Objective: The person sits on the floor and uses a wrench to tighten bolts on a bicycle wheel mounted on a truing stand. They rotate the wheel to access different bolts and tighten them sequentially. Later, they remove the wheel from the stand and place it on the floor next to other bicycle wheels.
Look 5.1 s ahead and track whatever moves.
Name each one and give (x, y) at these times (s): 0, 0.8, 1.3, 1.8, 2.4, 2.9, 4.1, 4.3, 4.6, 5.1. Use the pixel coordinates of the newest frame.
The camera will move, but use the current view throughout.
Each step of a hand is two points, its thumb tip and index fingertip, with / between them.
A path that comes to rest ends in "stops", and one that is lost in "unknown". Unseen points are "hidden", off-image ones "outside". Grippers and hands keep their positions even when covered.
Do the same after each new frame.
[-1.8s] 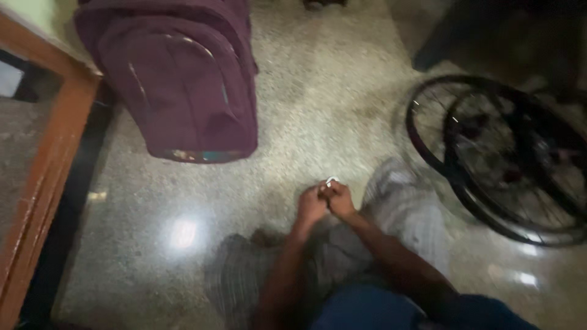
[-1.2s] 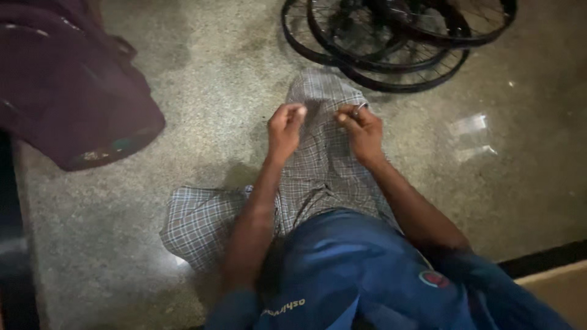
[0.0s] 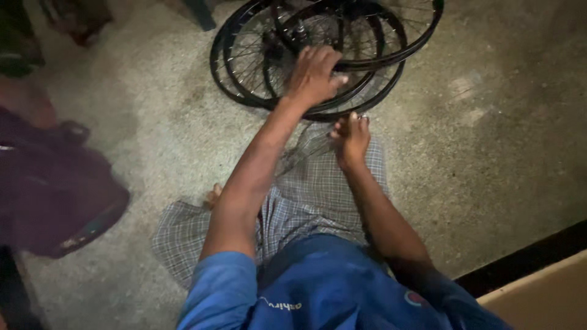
small silver ring spoke wrench: (358, 117) (351, 118) (346, 115) (353, 122) (348, 123) (349, 111) (298, 82) (236, 91) (197, 86) (237, 104)
black wide-rim bicycle wheel: (358, 11) (307, 26) (296, 38) (291, 57) (284, 66) (275, 74) (175, 118) (173, 116) (159, 133) (174, 118)
black wide-rim bicycle wheel: (316, 41) (316, 41) (316, 41) (316, 41) (316, 41) (274, 74) (252, 78) (209, 97) (183, 103) (167, 100)
left hand: (342, 79)/(336, 56) (315, 75)/(299, 58) (311, 140)/(297, 121) (303, 150)/(293, 131) (302, 152)/(294, 144) (303, 150)/(289, 131) (168, 142)/(137, 137) (154, 130)/(115, 118) (112, 111)/(73, 110) (133, 93)/(103, 81)
right hand: (354, 116)/(350, 119) (341, 116)/(340, 119) (350, 109)/(341, 113) (344, 118)/(338, 122) (334, 128)/(330, 128) (337, 113)/(334, 112) (270, 117)/(282, 98) (208, 121)/(223, 108) (170, 107)/(187, 107) (227, 118)/(227, 109)

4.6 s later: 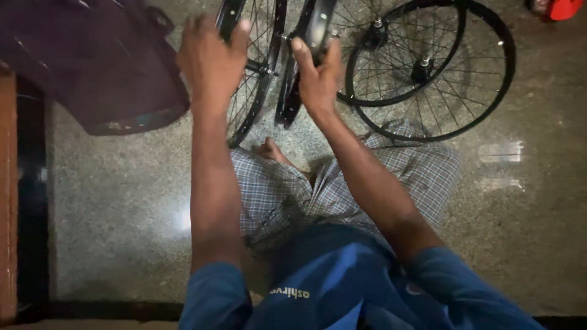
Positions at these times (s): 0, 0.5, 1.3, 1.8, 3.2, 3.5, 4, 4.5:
small silver ring spoke wrench: (334, 35) (354, 70) (400, 46) hidden (488, 87) (470, 77) (447, 80) (429, 88)
black wide-rim bicycle wheel: (246, 64) (265, 51) (274, 38) (276, 31) (270, 46) (271, 48) (288, 35) (271, 44)
black wide-rim bicycle wheel: (303, 46) (288, 32) (305, 26) (306, 17) (302, 32) (301, 30) (319, 28) (304, 28)
black narrow-rim bicycle wheel: (376, 35) (376, 35) (376, 35) (389, 36) (433, 61) (426, 65) (423, 63) (372, 66)
black narrow-rim bicycle wheel: (424, 70) (424, 70) (424, 70) (424, 70) (472, 65) (456, 64) (450, 62) (421, 58)
left hand: (250, 24)/(216, 6) (270, 14)/outside (275, 12)/outside (274, 5)/outside (269, 16)/outside (270, 9)/outside (297, 14)/outside (272, 3)/outside
right hand: (298, 45)/(310, 51) (337, 81)/(340, 71) (379, 69)/(401, 34) (413, 42)/(415, 41) (463, 92)/(470, 90) (450, 85)/(460, 81) (434, 87)/(439, 87) (416, 97)/(422, 97)

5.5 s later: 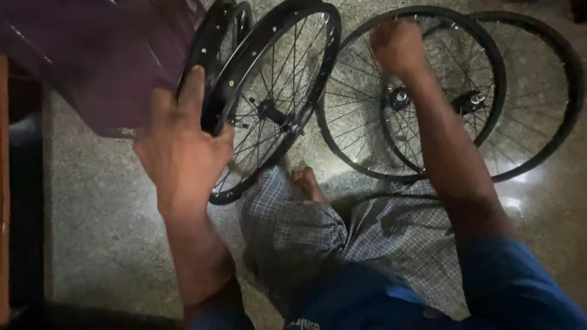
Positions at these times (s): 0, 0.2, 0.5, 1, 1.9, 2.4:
black wide-rim bicycle wheel: (216, 96) (217, 56) (224, 75) (218, 63) (270, 119) (266, 111)
black wide-rim bicycle wheel: (272, 112) (275, 98) (288, 97) (289, 100) (313, 117) (306, 114)
left hand: (221, 124)/(194, 69) (223, 121)/(197, 61) (237, 150)/(209, 86) (235, 135)/(213, 72) (278, 75)/(268, 72) (269, 72)/(254, 49)
right hand: (372, 34)/(376, 39) (338, 3)/(339, 1) outside (392, 65)/(391, 62) (396, 167)/(422, 151) (414, 170)/(423, 165)

